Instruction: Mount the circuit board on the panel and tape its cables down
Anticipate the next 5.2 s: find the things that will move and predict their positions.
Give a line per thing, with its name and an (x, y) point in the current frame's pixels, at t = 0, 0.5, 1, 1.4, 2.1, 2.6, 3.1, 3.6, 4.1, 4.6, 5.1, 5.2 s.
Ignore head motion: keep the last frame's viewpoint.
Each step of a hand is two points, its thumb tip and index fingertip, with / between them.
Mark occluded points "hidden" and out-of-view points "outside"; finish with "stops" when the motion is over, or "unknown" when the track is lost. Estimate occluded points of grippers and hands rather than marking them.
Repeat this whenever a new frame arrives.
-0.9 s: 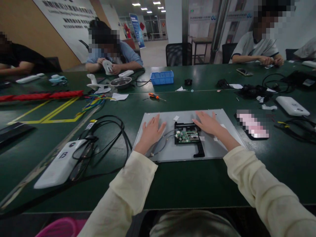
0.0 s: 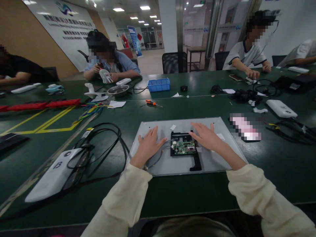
left hand: (166, 138)/(158, 127) (176, 157)/(173, 135) (179, 162)/(174, 139) (177, 159)/(173, 136) (172, 136)/(174, 134) (174, 139)/(176, 133) (174, 139)/(176, 132) (174, 139)/(177, 133) (175, 140)/(178, 132) (171, 136)/(173, 130) (165, 127)/(168, 124) (169, 126)/(173, 121)
right hand: (191, 133)/(190, 125) (193, 154)/(191, 138) (193, 158)/(191, 141) (197, 155)/(194, 138) (202, 153)/(199, 152) (201, 145)/(198, 146) (201, 150)/(198, 150) (201, 150)/(199, 149) (202, 148)/(199, 146) (204, 141)/(201, 140) stops

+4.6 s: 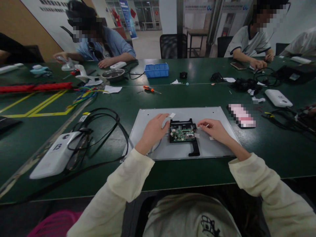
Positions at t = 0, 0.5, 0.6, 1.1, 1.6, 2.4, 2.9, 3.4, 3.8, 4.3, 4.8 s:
small white tape piece: (172, 115) (172, 115) (172, 115) (172, 116) (185, 120) stops
long white tape strip: (156, 129) (156, 129) (156, 129) (156, 129) (156, 129) (156, 129) (156, 129) (154, 134) (154, 131) (158, 141) (160, 141)
left hand: (169, 122)/(171, 116) (162, 112)/(165, 110) (166, 112)/(170, 107) (170, 114)/(172, 114) (184, 117)/(185, 118) (185, 116)/(186, 113) (169, 118)/(170, 117) (159, 130)/(160, 129) (147, 121)/(147, 120) (152, 135)/(152, 134) (158, 143)/(160, 135)
right hand: (201, 126)/(197, 126) (202, 125)/(199, 125) (202, 126)/(198, 126) (201, 127)/(197, 127) (201, 127)/(197, 127) (201, 128)/(197, 127) (203, 127)/(198, 127) (203, 128)/(198, 128) (192, 145)/(183, 135) (162, 165)/(155, 146) (162, 168)/(158, 150)

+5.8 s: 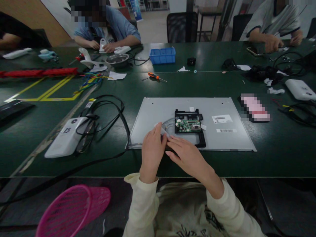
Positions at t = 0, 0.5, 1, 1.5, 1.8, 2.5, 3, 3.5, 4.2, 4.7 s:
small white tape piece: (203, 126) (203, 126) (203, 126) (203, 126) (203, 126) (203, 126) (203, 126) (212, 120) hidden hidden
long white tape strip: (164, 132) (164, 133) (162, 133) (157, 129) (158, 126) (152, 125) stops
left hand: (164, 135)/(163, 124) (165, 137)/(161, 123) (163, 137)/(162, 125) (166, 137)/(166, 132) (162, 138)/(166, 134) (150, 138)/(157, 128) (161, 138)/(167, 132) (165, 139)/(171, 132) (189, 140)/(183, 124) (191, 143)/(185, 126)
right hand: (168, 153)/(164, 143) (168, 152)/(164, 144) (169, 152)/(165, 143) (171, 150)/(166, 143) (172, 149)/(166, 144) (194, 136)/(187, 129) (207, 127)/(204, 127) (217, 122)/(210, 116) (191, 112)/(189, 111) (191, 113)/(189, 113)

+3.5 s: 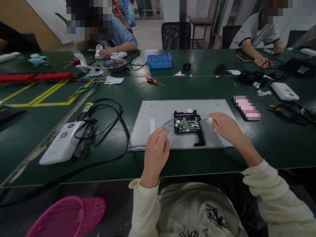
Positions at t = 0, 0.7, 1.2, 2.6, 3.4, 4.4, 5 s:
small white tape piece: (190, 111) (190, 110) (190, 112) hidden hidden (201, 109) (201, 110)
left hand: (166, 139)/(171, 132) (188, 139)/(182, 124) (191, 142)/(185, 127) (179, 134)/(180, 126) (176, 134)/(179, 129) (177, 134)/(179, 130) (180, 131)/(181, 125)
right hand: (214, 121)/(207, 116) (189, 113)/(187, 112) (190, 114)/(187, 114) (192, 122)/(187, 111) (194, 117)/(188, 114) (203, 108)/(194, 105) (201, 113)/(198, 111)

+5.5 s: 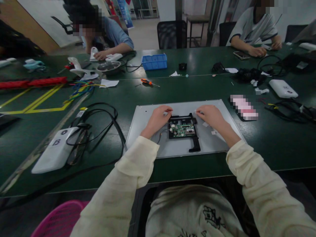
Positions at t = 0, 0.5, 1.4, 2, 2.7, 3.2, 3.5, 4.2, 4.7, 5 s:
small white tape piece: (205, 124) hidden hidden hidden hidden hidden hidden (206, 124) (200, 128) (199, 130)
small white tape piece: (196, 112) (188, 110) (174, 115) stops
left hand: (171, 112)/(173, 111) (171, 117)/(173, 116) (171, 117)/(173, 117) (171, 117)/(173, 117) (172, 117)/(173, 116) (171, 117)/(173, 116) (172, 115)/(174, 113) (183, 127)/(188, 122) (180, 126)/(187, 123) (184, 126)/(193, 124)
right hand: (197, 113)/(197, 114) (188, 110)/(187, 111) (178, 116)/(174, 117) (179, 116)/(172, 112) (180, 118)/(175, 117) (178, 117)/(174, 118) (183, 114)/(178, 113) (208, 125)/(204, 124) (202, 128)/(200, 127) (200, 130)/(198, 129)

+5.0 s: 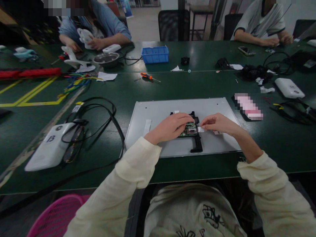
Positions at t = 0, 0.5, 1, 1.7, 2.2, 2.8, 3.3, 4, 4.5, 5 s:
long white tape strip: (147, 126) (147, 126) (147, 126) (146, 130) (145, 132) (159, 139) stops
left hand: (186, 126)/(196, 123) (191, 135)/(200, 132) (192, 135)/(201, 132) (150, 124)/(157, 117) (146, 122)/(147, 122) (151, 130)/(151, 130) (149, 134)/(150, 135) (157, 148)/(160, 137) (157, 148)/(161, 136) (157, 148)/(158, 135)
right hand: (203, 129)/(200, 128) (201, 130)/(199, 128) (203, 126)/(201, 126) (202, 122)/(199, 123) (204, 119)/(201, 119) (185, 145)/(175, 135) (163, 165)/(158, 151) (162, 168)/(157, 149) stops

